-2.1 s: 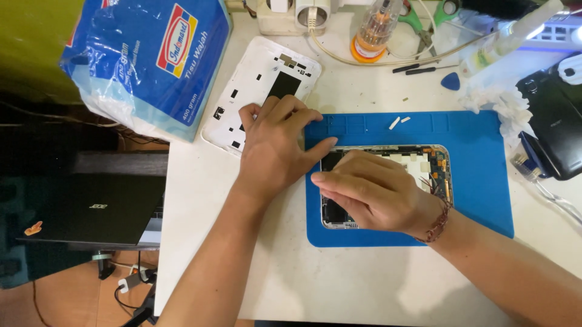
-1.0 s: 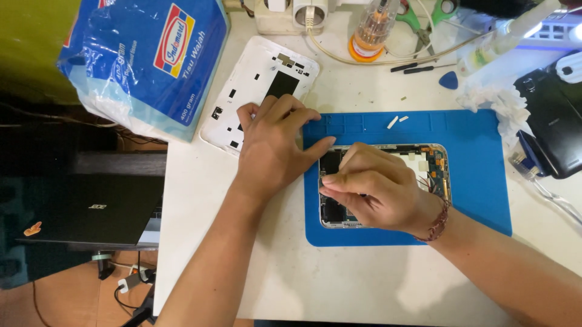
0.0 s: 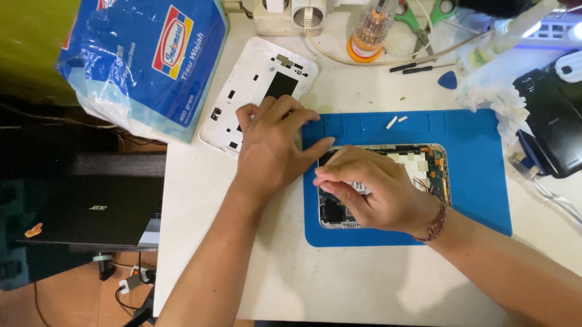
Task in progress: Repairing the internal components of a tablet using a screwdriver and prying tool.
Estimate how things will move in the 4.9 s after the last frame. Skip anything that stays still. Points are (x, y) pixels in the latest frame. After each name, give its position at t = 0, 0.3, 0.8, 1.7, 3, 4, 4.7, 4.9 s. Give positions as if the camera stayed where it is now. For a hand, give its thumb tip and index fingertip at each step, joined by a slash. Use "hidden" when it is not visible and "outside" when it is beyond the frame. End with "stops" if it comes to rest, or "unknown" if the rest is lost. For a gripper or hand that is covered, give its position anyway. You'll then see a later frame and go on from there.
opened Samsung tablet: (383, 186) (383, 186) (383, 186) (383, 186) (383, 186) (392, 185) (394, 179) (394, 174)
silver precision screwdriver: (321, 183) (320, 183) (406, 115) (461, 134) (507, 111) (484, 122) (480, 124) (489, 118)
left hand: (328, 139)/(315, 121) (330, 139)/(315, 123) (328, 132)/(316, 122) (332, 129)/(314, 122) (395, 173)/(369, 135) (400, 170)/(347, 148) (356, 124)/(342, 145) (350, 126)/(343, 150)
right hand: (323, 179)/(316, 174) (319, 185)/(319, 180) (419, 95)/(428, 73) (441, 119)/(431, 112) (489, 99)/(462, 100) (453, 114)/(439, 113) (444, 126)/(453, 150) (449, 114)/(460, 142)

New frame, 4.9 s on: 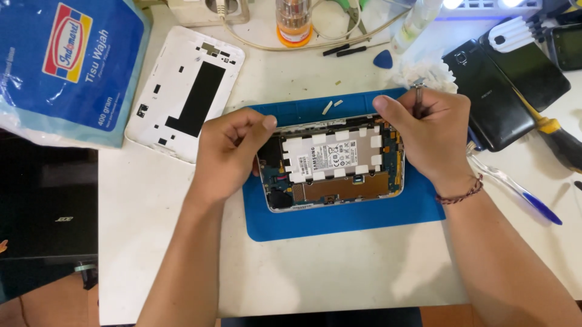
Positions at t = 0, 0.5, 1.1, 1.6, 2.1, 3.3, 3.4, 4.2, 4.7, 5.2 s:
opened Samsung tablet: (330, 163) (333, 163) (329, 162) (328, 157) (327, 157) (309, 174) stops
silver precision screwdriver: (418, 98) (420, 98) (428, 98) (433, 94) (437, 96) (407, 111) (404, 110) (289, 99) (284, 98) (303, 104)
left hand: (272, 119)/(271, 143) (268, 125)/(263, 143) (259, 116)/(258, 135) (257, 116)/(260, 130) (255, 115)/(256, 130) (253, 119)/(255, 124) (236, 120)/(240, 119) (207, 123)/(213, 123) (211, 118)/(219, 117) (210, 120)/(219, 117)
right hand: (379, 97)/(395, 125) (385, 96)/(398, 125) (390, 100)/(392, 104) (397, 97)/(400, 103) (400, 99)/(403, 106) (427, 81)/(391, 108) (418, 89)/(397, 109) (289, 100)/(283, 97) (288, 91)/(281, 96) (310, 94)/(301, 102)

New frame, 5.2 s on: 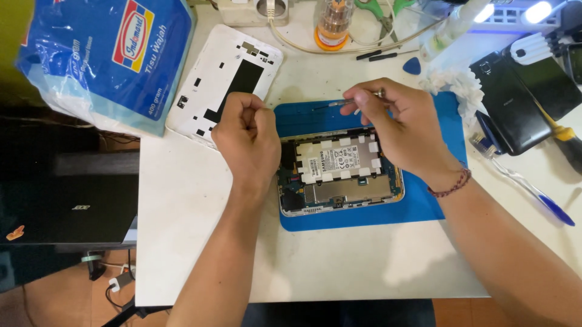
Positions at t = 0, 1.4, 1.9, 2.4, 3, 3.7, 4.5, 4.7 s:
silver precision screwdriver: (348, 101) (395, 141) stops
left hand: (254, 113)/(264, 110) (348, 149)/(349, 145) (350, 153)/(345, 149) (351, 152)/(346, 151) (351, 152)/(346, 148) stops
right hand: (358, 92)/(344, 100) (417, 135)/(394, 140) (418, 135)/(395, 142) (411, 139)/(392, 144) stops

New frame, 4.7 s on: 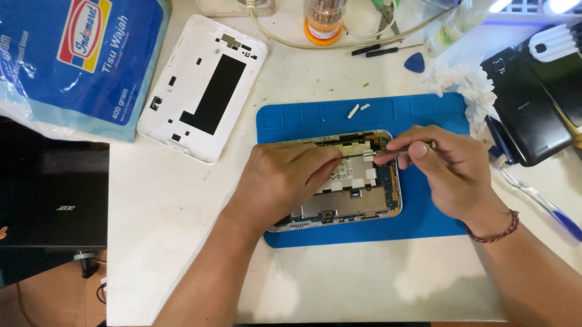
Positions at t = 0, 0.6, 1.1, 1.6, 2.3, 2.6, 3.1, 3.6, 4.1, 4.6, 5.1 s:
silver precision screwdriver: (388, 152) (389, 152) (384, 155) (383, 155) (384, 155) (384, 155) (383, 156) (438, 127) (427, 130) (425, 130) (422, 127)
left hand: (340, 159)/(336, 155) (339, 161)/(334, 157) (339, 160)/(331, 161) (344, 164)/(333, 157) (339, 162)/(332, 163) (339, 160)/(331, 163) (338, 160)/(330, 165) (349, 171)/(340, 159) stops
right hand: (413, 149)/(392, 150) (413, 149)/(392, 150) (406, 154)/(386, 156) (404, 155)/(384, 157) (407, 152)/(386, 153) (404, 154)/(385, 154) (402, 156)/(383, 158) (466, 113)/(437, 125) (446, 120)/(421, 131) (443, 120)/(419, 132) (421, 122)/(416, 114)

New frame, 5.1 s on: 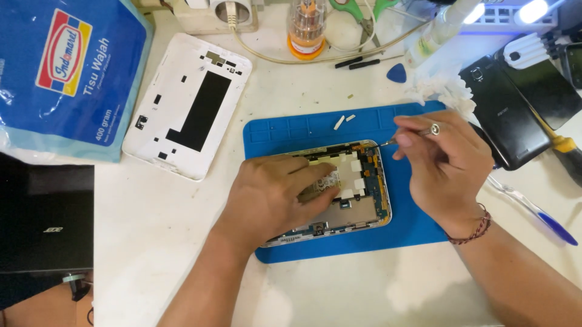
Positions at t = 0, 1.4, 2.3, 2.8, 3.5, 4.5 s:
right hand: (404, 133)/(398, 125) (393, 141)/(398, 120) (393, 142)/(402, 123) (389, 142)/(403, 130) (392, 137)/(406, 124) (404, 132)/(416, 110)

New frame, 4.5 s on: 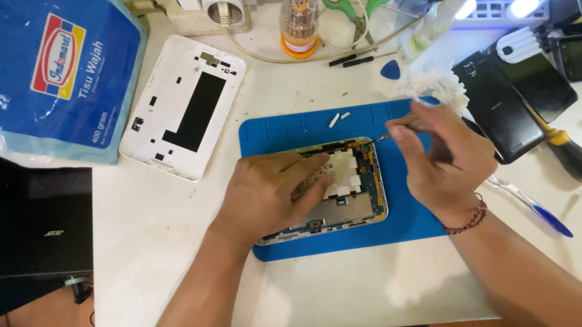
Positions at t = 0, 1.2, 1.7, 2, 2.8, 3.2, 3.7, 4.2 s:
opened Samsung tablet: (319, 190) (318, 189) (324, 188) (330, 186) (333, 183) stops
silver precision screwdriver: (400, 130) (386, 127) (391, 128) (393, 123) (398, 117) (397, 121) (404, 117) (400, 122)
left hand: (329, 177)/(323, 158) (244, 129)/(235, 174) (252, 131)/(244, 180) (252, 133)/(252, 182) (239, 137)/(249, 143) (232, 148)/(235, 167) (266, 140)/(252, 167) (259, 137)/(251, 168)
right hand: (398, 128)/(408, 107) (367, 131)/(389, 146) (380, 130)/(392, 137) (379, 125)/(392, 133) (384, 116)/(397, 129) (385, 113)/(391, 136) (394, 112)/(392, 114) (382, 116)/(391, 127)

